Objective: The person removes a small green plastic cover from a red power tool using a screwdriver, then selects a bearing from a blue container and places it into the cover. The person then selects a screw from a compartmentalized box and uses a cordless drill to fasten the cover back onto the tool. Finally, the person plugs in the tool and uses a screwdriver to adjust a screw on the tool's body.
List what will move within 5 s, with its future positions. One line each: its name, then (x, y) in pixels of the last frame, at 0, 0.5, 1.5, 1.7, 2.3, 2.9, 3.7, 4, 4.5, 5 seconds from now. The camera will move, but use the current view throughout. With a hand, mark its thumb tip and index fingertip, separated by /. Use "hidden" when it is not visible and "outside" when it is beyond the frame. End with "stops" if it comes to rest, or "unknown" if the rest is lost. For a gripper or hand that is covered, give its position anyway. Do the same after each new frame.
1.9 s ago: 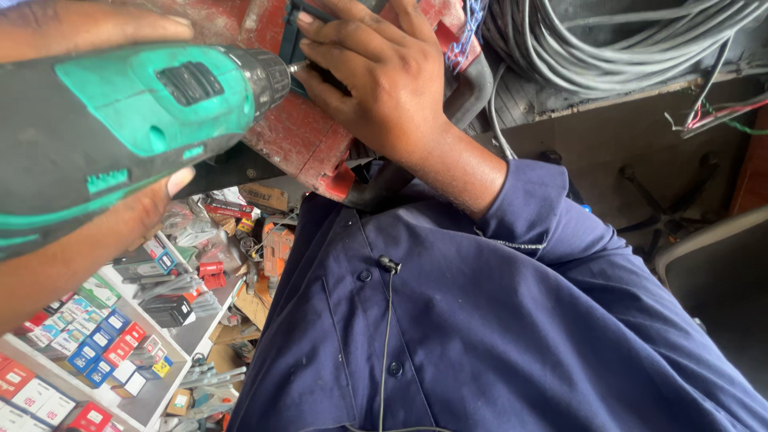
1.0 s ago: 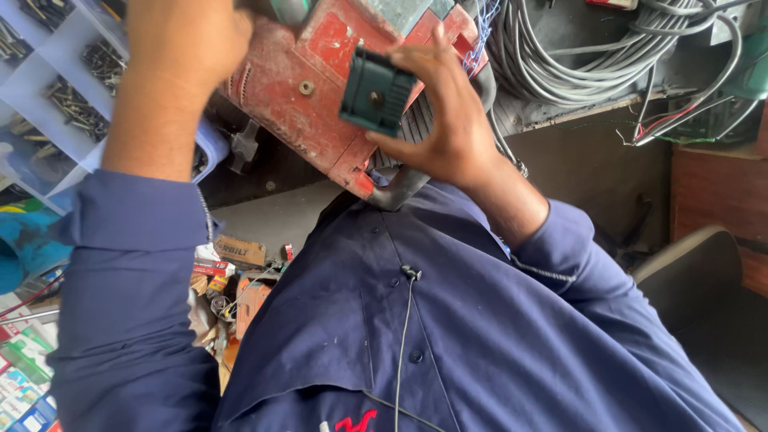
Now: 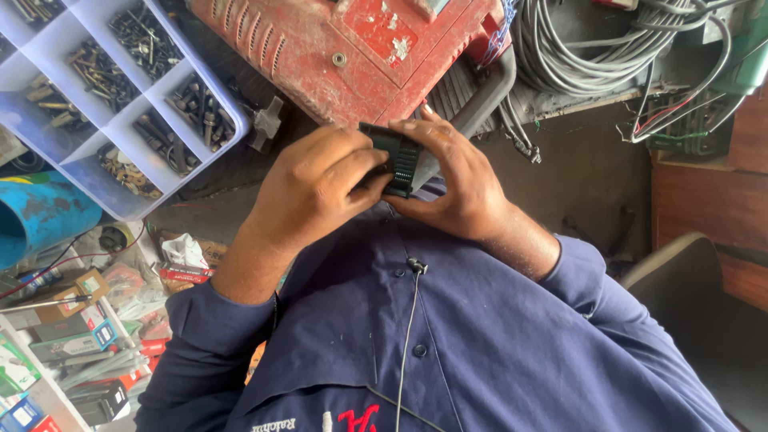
small dark green plastic cover: (394, 158) (392, 174) (304, 202) (319, 201) (348, 230) (387, 151) (417, 53) (422, 54) (411, 68) (400, 80)
red power tool with black handle: (354, 54) (354, 54) (368, 48) (364, 60) (379, 72) (379, 72) (369, 70) (364, 63) (350, 31) (332, 19)
left hand: (381, 176)/(377, 155) (389, 185)/(385, 139) (264, 222)/(272, 152) (271, 211)/(311, 143) (332, 263)/(332, 151) (383, 165)/(329, 152) (405, 119)/(364, 105) (401, 109)/(357, 107) (401, 90)/(298, 30) (403, 81)/(288, 18)
right hand: (386, 197)/(409, 128) (406, 215)/(435, 139) (420, 133)/(432, 111) (417, 148)/(429, 98) (476, 233)/(505, 214) (449, 83)/(432, 69) (423, 76)/(420, 33) (419, 78)/(420, 39) (412, 70)/outside (419, 64)/outside

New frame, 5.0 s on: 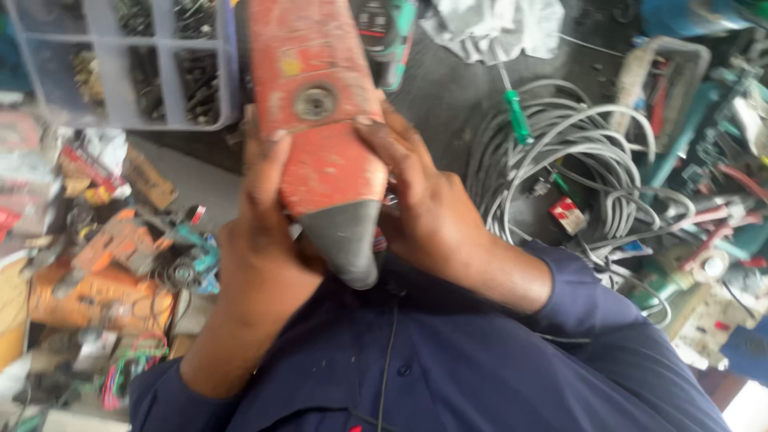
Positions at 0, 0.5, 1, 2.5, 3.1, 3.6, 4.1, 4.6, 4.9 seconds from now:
small dark green plastic cover: (349, 206) (338, 207) (345, 216) (319, 221) (319, 221) (319, 221) (319, 221) (319, 221) (315, 216)
red power tool with black handle: (322, 138) (313, 162) (342, 174) (330, 191) (330, 191) (330, 191) (330, 191) (330, 191) (341, 181)
hammer with black and blue handle: hidden hidden hidden hidden (239, 156) (251, 332) (419, 400) (505, 252) (424, 237)
blue compartment box of screws: (132, 58) (132, 58) (132, 58) (132, 58) (140, 86) (163, 82) (163, 130) stops
left hand: (346, 212)/(273, 137) (320, 217)/(283, 170) (359, 221)/(326, 157) (286, 214)/(234, 133) (148, 122)/(130, 118) (184, 125)/(174, 111) (306, 410)/(320, 357) (300, 231)/(225, 195) (354, 212)/(274, 155)
right hand: (369, 204)/(372, 120) (389, 238)/(390, 206) (575, 226)/(583, 218) (258, 245)/(255, 224) (228, 174)/(207, 134) (263, 405)/(270, 353) outside/(380, 357) (455, 282)/(480, 250) (428, 256)/(432, 234)

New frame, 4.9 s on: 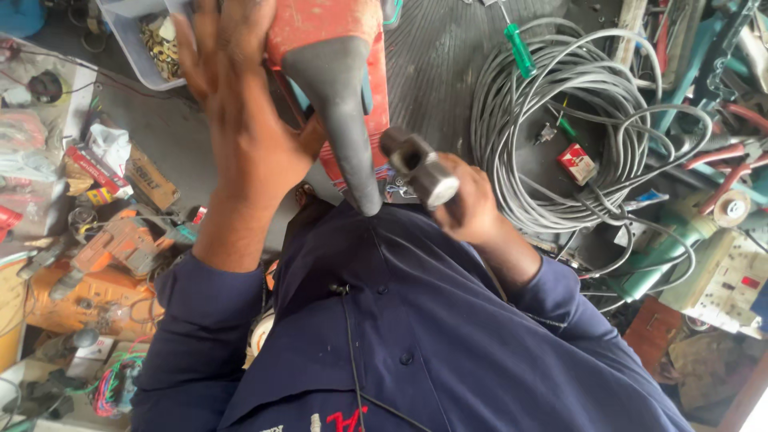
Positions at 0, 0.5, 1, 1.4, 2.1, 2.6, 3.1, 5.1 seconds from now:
small dark green plastic cover: (302, 96) (362, 86) (316, 103) stops
red power tool with black handle: (330, 66) (329, 54) (340, 66) (340, 66) (342, 64) (331, 60) (334, 54) (322, 125)
hammer with black and blue handle: (422, 170) (407, 159) (477, 204) (187, 256) (303, 201) (243, 121) (223, 115) hidden
left hand: (344, 104)/(257, 9) (350, 96)/(264, 10) (305, 141)/(262, 55) (262, 259)/(236, 211) (300, 206)/(290, 183) (270, 131)/(274, 105) (254, 136)/(259, 107) unknown
right hand: (426, 189)/(430, 159) (409, 171)/(414, 151) (434, 225)/(429, 205) (408, 153)/(466, 51) (343, 90)/outside (330, 160)/(383, 95) (339, 154)/(377, 94) (522, 282)/(531, 281)

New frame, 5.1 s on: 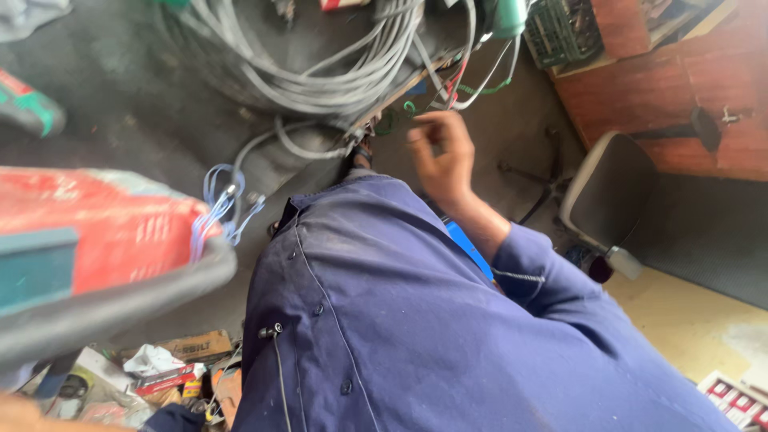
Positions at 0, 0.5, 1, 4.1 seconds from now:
coiled grey power cord: (318, 42) (296, 8) outside hidden
right hand: (412, 125)/(418, 115) (463, 85)/(461, 87) (600, 13)/outside unknown

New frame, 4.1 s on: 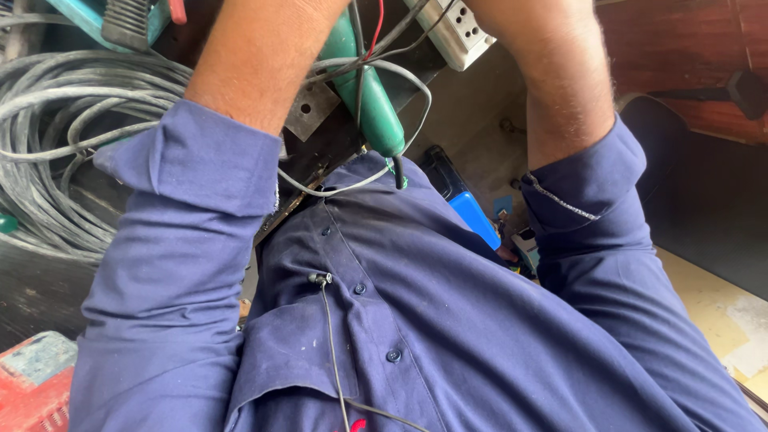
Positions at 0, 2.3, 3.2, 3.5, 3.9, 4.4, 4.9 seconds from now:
red power tool with black handle: (36, 386) (36, 386) (36, 386) outside outside outside outside

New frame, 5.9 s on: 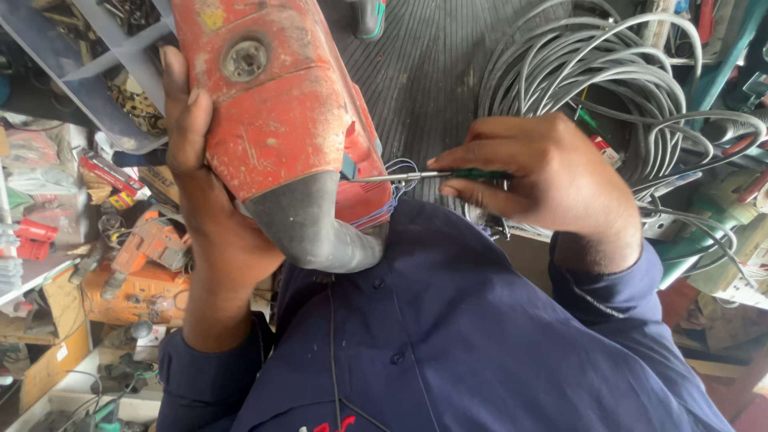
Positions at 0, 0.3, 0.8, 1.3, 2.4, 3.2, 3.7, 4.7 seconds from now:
small dark green plastic cover: (348, 167) (340, 158) (313, 171) (321, 169) (350, 176) (272, 177) (241, 129) (417, 101)
red power tool with black handle: (278, 126) (277, 128) (273, 129) (279, 131) (279, 132) (313, 107) (369, 108) (408, 123)
green-handled screwdriver: (444, 175) (466, 183) (447, 194) (427, 213) (421, 126) (472, 167) (421, 268) (506, 191)
left hand: (329, 179)/(203, 104) (362, 165)/(187, 121) (345, 173)/(201, 117) (345, 174)/(212, 118) (326, 191)/(173, 126) (254, 211)/(240, 188) (205, 143)/(189, 132) (366, 165)/(391, 134)
right hand: (447, 192)/(437, 164) (476, 200)/(468, 169) (470, 223)/(457, 189) (448, 245)/(447, 220) (413, 151)/(426, 116) (460, 201)/(452, 187) (408, 240)/(435, 212) (485, 194)/(510, 186)

